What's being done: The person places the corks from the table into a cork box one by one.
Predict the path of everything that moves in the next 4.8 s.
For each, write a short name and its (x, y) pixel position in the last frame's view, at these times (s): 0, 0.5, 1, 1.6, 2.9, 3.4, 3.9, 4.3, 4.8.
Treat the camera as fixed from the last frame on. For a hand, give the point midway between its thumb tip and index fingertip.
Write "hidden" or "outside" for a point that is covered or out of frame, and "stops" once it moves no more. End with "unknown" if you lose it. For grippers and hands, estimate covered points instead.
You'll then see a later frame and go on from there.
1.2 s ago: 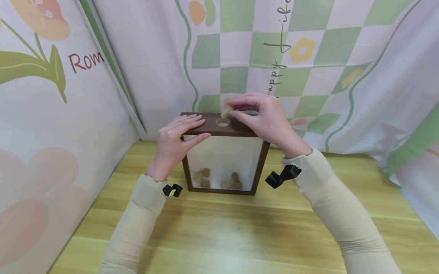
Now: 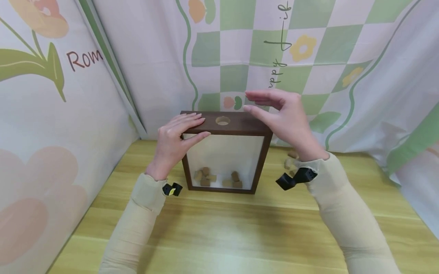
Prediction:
brown cork: hidden (295, 172) (295, 172) (295, 172) (295, 172) (295, 172) (293, 172) (294, 169) (296, 155)
right hand: (255, 102) (291, 103) (306, 119) (313, 141) (306, 168) (304, 169) (303, 171) (305, 168) (306, 157)

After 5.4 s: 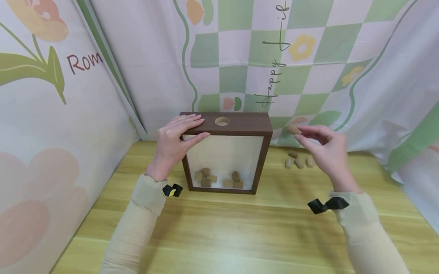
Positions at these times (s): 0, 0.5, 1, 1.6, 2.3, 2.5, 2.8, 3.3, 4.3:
brown cork: (294, 130) (280, 113) (253, 107) (226, 109) (222, 179) stops
right hand: (306, 132) (295, 115) (269, 108) (239, 107) (244, 104) (263, 99) (295, 101) (320, 128) (317, 158)

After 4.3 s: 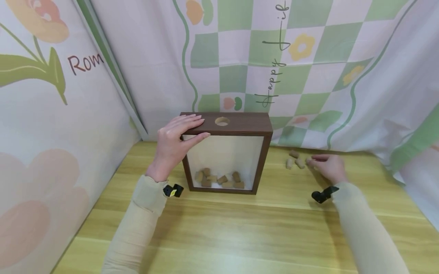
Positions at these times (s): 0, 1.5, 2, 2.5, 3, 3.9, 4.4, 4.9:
pale beige cork: (309, 162) (306, 140) (297, 124) (275, 103) (244, 97) (246, 178) stops
right hand: (318, 158) (317, 139) (307, 124) (287, 103) (257, 98) (233, 111) (264, 99) (302, 112)

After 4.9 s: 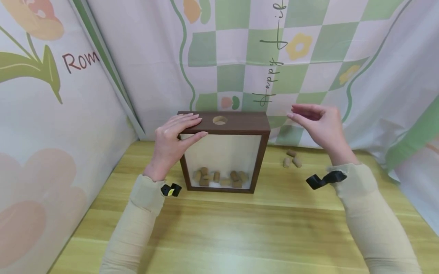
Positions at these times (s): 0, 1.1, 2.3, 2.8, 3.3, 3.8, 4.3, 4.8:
tan cork: (296, 162) (297, 162) (302, 146) (299, 123) (286, 109) (254, 101) (228, 106) (220, 171)
right hand: (299, 111) (308, 158) (311, 144) (310, 124) (297, 109) (267, 101) (239, 103) (232, 108)

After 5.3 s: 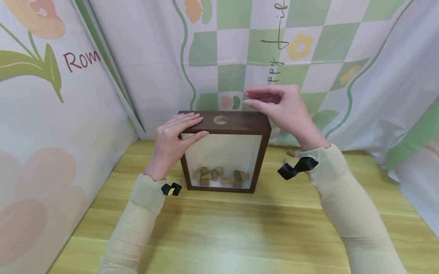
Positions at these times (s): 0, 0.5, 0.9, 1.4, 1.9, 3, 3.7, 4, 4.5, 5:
pale beige cork: (287, 162) (287, 162) (287, 162) (287, 162) (286, 163) (289, 137) (268, 100) (244, 103) (223, 111) (220, 178)
right hand: (256, 98) (294, 101) (303, 123) (299, 147) (294, 158) (296, 132) (276, 94) (254, 99) (231, 106) (231, 105)

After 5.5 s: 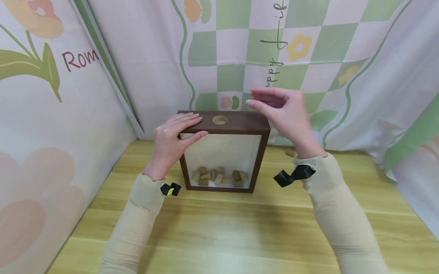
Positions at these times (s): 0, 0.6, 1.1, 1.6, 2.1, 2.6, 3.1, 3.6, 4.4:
dark brown cork: (290, 153) (290, 153) (290, 153) (290, 153) (290, 152) (291, 151) (291, 148) (287, 129) (261, 96)
right hand: (259, 97) (295, 105) (303, 126) (303, 146) (300, 152) (301, 152) (301, 147) (299, 129) (277, 92)

